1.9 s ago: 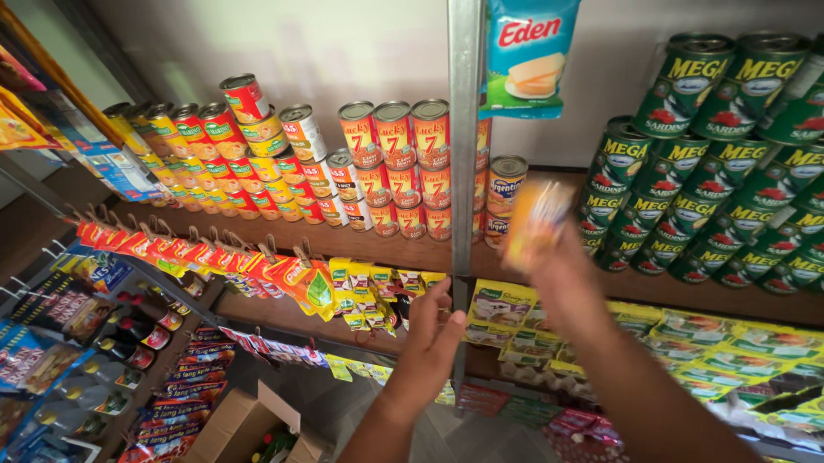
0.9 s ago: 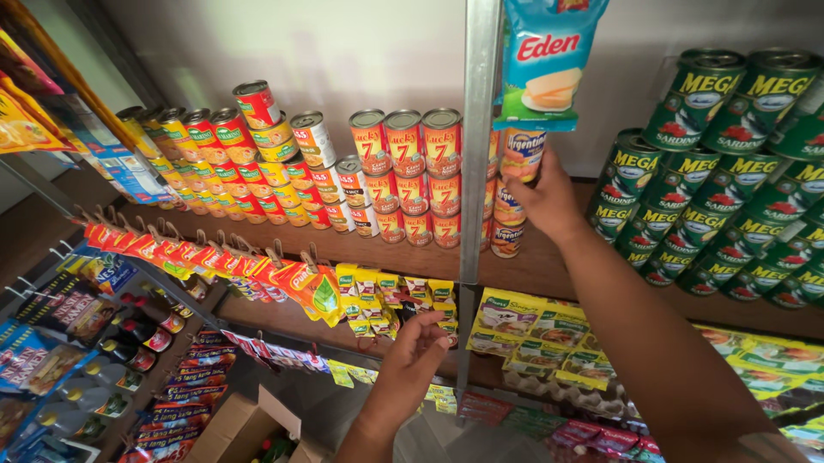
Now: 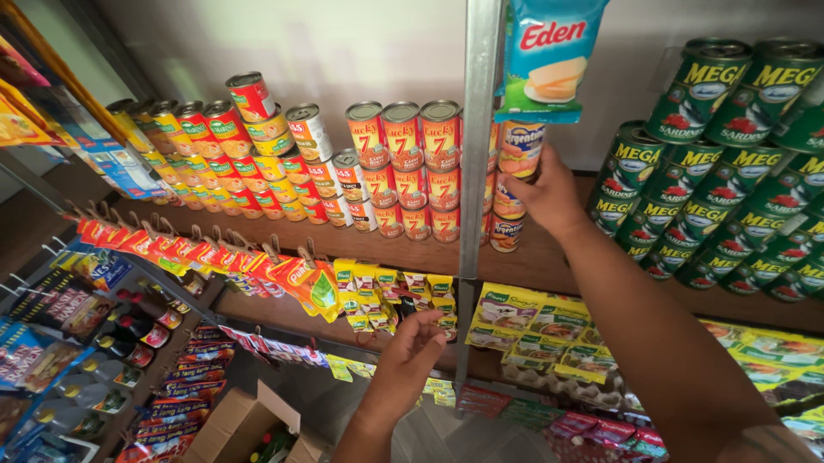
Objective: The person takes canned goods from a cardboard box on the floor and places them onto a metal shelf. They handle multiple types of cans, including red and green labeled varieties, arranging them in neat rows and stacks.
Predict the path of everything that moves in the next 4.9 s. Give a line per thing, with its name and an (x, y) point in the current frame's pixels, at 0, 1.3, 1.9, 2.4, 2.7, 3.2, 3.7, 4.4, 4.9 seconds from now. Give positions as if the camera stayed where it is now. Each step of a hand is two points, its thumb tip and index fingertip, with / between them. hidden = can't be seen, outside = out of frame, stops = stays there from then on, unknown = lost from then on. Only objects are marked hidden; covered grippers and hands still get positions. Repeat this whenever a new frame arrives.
yellow-orange Argentina can: (520, 149) (553, 226) (546, 226) (535, 201) (535, 203) (524, 203) (523, 201) stops
yellow-orange Argentina can: (509, 198) hidden hidden hidden hidden (528, 236) hidden hidden hidden
red-orange Argentina can: (506, 233) hidden (567, 221) (610, 255) (616, 230) (536, 152) (526, 149) stops
left hand: (442, 339)/(442, 317) (561, 251)/(527, 208) (551, 251)/(516, 212) (550, 228)/(514, 205) (548, 229)/(512, 203) (541, 226)/(506, 212) (539, 225)/(502, 207) (538, 223)/(500, 211) (535, 220)/(500, 210)
right hand: (503, 177)/(519, 149) (533, 252)/(532, 221) (551, 240)/(563, 208) (601, 272)/(612, 242) (605, 243)/(625, 207) (523, 149)/(547, 112) (516, 174)/(533, 138) (521, 177)/(531, 140) (517, 182)/(526, 150)

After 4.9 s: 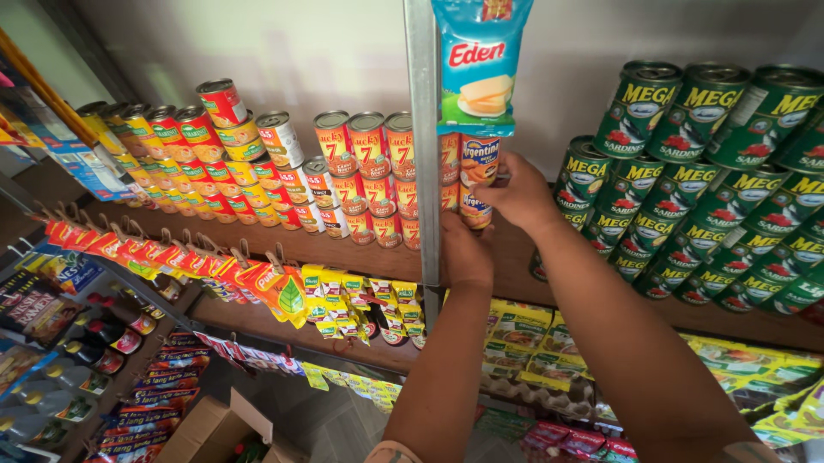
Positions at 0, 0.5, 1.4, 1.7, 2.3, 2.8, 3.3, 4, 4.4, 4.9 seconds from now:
yellow-orange Argentina can: (475, 206) (477, 205) (469, 233) stops
red-orange Argentina can: (479, 161) (482, 160) (472, 191) stops
left hand: (492, 228)/(459, 217) (496, 230)/(462, 220) (470, 300)/(463, 268) (384, 295)/(362, 267) outside outside outside outside outside outside
right hand: (474, 191)/(483, 161) (475, 192)/(484, 168) (473, 282)/(490, 251) (426, 319)/(430, 296) (301, 427)/(285, 419) outside outside outside outside outside

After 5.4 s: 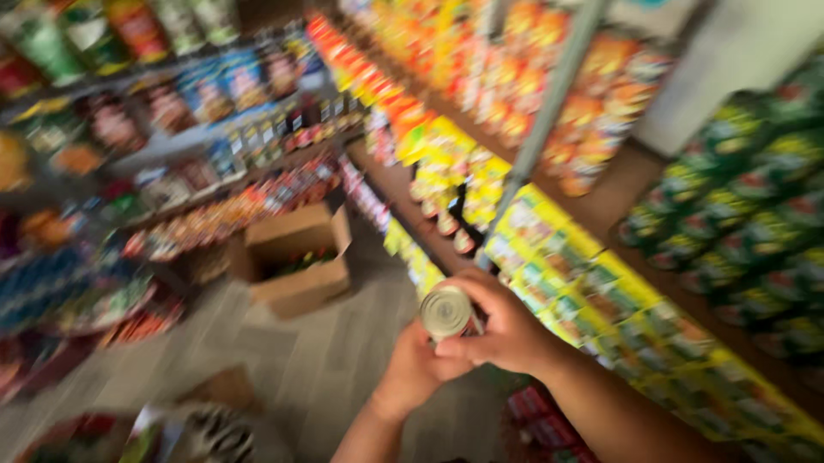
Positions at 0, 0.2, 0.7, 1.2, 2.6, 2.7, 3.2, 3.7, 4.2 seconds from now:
red-orange Argentina can: (448, 316) (531, 262) (585, 219) (573, 226) (594, 213) (596, 211) (600, 201) hidden hidden
left hand: (474, 356)/(468, 318) (552, 300)/(540, 264) (560, 244)/(573, 201) (549, 245)/(570, 209) (525, 224)/(537, 202) (526, 223)/(538, 201) (492, 242)/(506, 221) (374, 327)/(372, 311) outside
right hand: (439, 350)/(432, 295) (526, 295)/(538, 245) (564, 239)/(600, 207) (551, 238)/(596, 205) (579, 223)/(612, 194) (581, 222)/(619, 189) (579, 221)/(616, 193) (392, 324)/(384, 319) (298, 405)/(292, 404)

